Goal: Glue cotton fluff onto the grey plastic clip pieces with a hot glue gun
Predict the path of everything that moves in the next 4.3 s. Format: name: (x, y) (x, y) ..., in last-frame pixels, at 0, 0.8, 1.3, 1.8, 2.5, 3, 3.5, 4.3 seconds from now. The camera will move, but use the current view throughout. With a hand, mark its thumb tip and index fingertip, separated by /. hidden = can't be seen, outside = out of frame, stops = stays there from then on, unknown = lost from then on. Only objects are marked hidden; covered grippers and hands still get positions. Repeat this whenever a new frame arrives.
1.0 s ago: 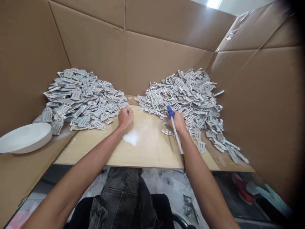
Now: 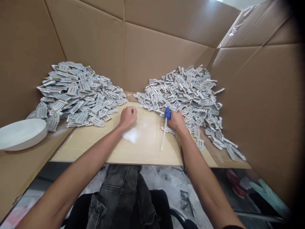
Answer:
blue hot glue gun: (168, 113) (188, 103) (179, 104) (177, 105) (171, 109) (180, 106) (179, 105) (178, 103)
clear plastic wrapper: hidden (173, 110) (159, 104) (153, 108) (151, 102) (155, 107) (155, 109) (157, 106)
left hand: (134, 109)/(136, 114) (140, 112)/(140, 117) (162, 113)/(158, 109) (147, 107)/(147, 108) (145, 96)/(146, 95) (146, 104)/(144, 102) (144, 105)/(144, 105) (144, 95)/(145, 95)
right hand: (168, 120)/(169, 117) (175, 102)/(177, 106) (165, 101)/(173, 105) (169, 111)/(171, 111) (170, 114)/(168, 111) (172, 109)/(175, 110) unknown

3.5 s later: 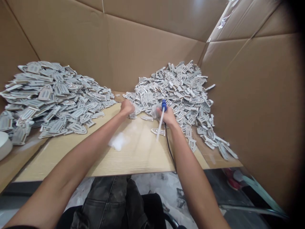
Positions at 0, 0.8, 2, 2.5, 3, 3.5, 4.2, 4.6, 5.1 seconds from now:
blue hot glue gun: (169, 104) (168, 103) (184, 104) (170, 103) (160, 108) (145, 119) (145, 115) (150, 109) (149, 109)
clear plastic wrapper: (145, 110) (146, 107) (172, 145) hidden hidden hidden hidden hidden hidden
grey slotted plastic clip piece: (133, 116) (133, 116) (133, 116) (133, 116) (133, 116) (130, 116) (125, 116) (134, 117) (134, 117)
left hand: (133, 106)/(133, 106) (132, 96)/(133, 96) (160, 144)/(168, 147) (171, 203)/(176, 195) (127, 117)/(129, 112) (129, 119)/(127, 118) (129, 115)/(129, 117) (137, 116)/(138, 114) (138, 116)/(139, 112)

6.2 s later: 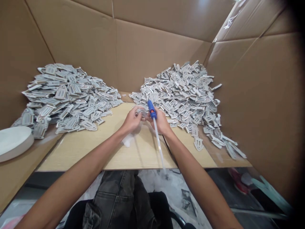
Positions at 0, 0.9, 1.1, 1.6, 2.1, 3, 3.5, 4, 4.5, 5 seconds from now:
blue hot glue gun: (152, 110) (158, 108) (158, 108) (159, 109) (157, 108) (151, 111) (151, 111) (148, 110) (154, 109) (151, 111)
grey slotted plastic clip piece: (142, 113) (143, 112) (143, 112) (138, 110) (134, 110) (133, 109) (133, 109) (132, 108) (130, 110) (133, 114)
left hand: (144, 112)/(144, 109) (145, 113)/(146, 108) (147, 113)/(146, 109) (140, 108)/(137, 105) (140, 110)/(133, 106) (142, 112)/(139, 107) (143, 112)/(137, 108) (140, 113)/(135, 108) (134, 109)/(132, 113) (136, 110)/(136, 112)
right hand: (145, 117)/(149, 115) (145, 113)/(155, 114) (145, 114)/(153, 114) (149, 115)/(156, 115) (150, 109)/(153, 114) (147, 111)/(147, 122) (146, 111)/(152, 124) (141, 114)/(148, 116) (148, 109)/(150, 119) (146, 114)/(149, 123)

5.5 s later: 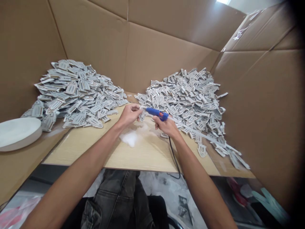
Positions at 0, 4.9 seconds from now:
blue hot glue gun: (158, 114) (152, 133)
left hand: (144, 111)/(143, 113) (131, 128)/(127, 132)
right hand: (152, 116)/(157, 126) (172, 125)/(170, 114)

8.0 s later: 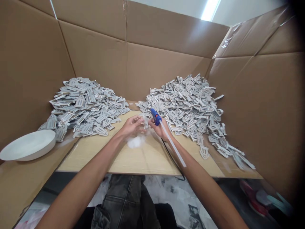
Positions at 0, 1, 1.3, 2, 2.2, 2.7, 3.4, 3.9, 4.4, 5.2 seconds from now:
blue hot glue gun: (156, 117) (160, 116) (159, 117) (155, 118) (153, 118) (154, 118) (152, 121) (151, 120) (148, 120) (152, 121)
grey slotted plastic clip piece: (145, 122) (141, 120) (144, 125) (145, 123) (144, 123) (138, 120) (138, 119) (137, 118) (137, 117) (139, 122)
left hand: (146, 119)/(143, 121) (143, 116)/(141, 118) (149, 122)/(147, 123) (152, 127)/(149, 120) (151, 124)/(147, 120) (143, 116)/(142, 117) (144, 122)/(143, 117) (143, 119)/(142, 114) (141, 120)/(139, 114) (141, 117)/(139, 122)
right hand: (148, 121)/(152, 123) (152, 117)/(155, 125) (149, 119)/(152, 123) (149, 123)/(154, 124) (148, 122)/(154, 123) (148, 121)/(148, 126) (146, 123)/(152, 132) (145, 123)/(151, 131) (146, 123)/(149, 124) (147, 124)/(154, 132)

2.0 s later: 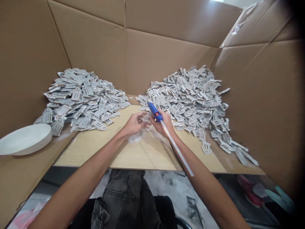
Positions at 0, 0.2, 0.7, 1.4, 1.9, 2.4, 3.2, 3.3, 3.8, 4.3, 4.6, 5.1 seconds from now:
blue hot glue gun: (155, 112) (154, 112) (155, 113) (153, 115) (152, 115) (148, 114) (153, 115) (153, 115) (154, 115) (153, 115) (153, 115) (147, 118)
grey slotted plastic clip piece: (145, 118) (144, 118) (138, 114) (138, 113) (137, 112) (137, 111) (139, 117) (140, 117) (139, 116) (139, 117) (139, 117) (136, 116)
left hand: (153, 122)/(150, 114) (152, 118)/(147, 115) (143, 110)/(142, 111) (144, 117)/(143, 111) (143, 113)/(142, 108) (141, 114)/(139, 108) (141, 111)/(139, 116) (141, 112)/(139, 116) (141, 111)/(139, 117) (141, 112)/(139, 117) (140, 111)/(138, 117) (137, 110)/(136, 118)
right hand: (150, 117)/(154, 119) (149, 116)/(155, 117) (149, 115)/(149, 120) (147, 117)/(153, 127) (145, 117)/(151, 126) (147, 117)/(149, 119) (148, 118)/(154, 127) (147, 118)/(154, 127) (148, 118)/(155, 127) (147, 118)/(156, 128) (147, 118)/(155, 127) (142, 121)/(148, 123)

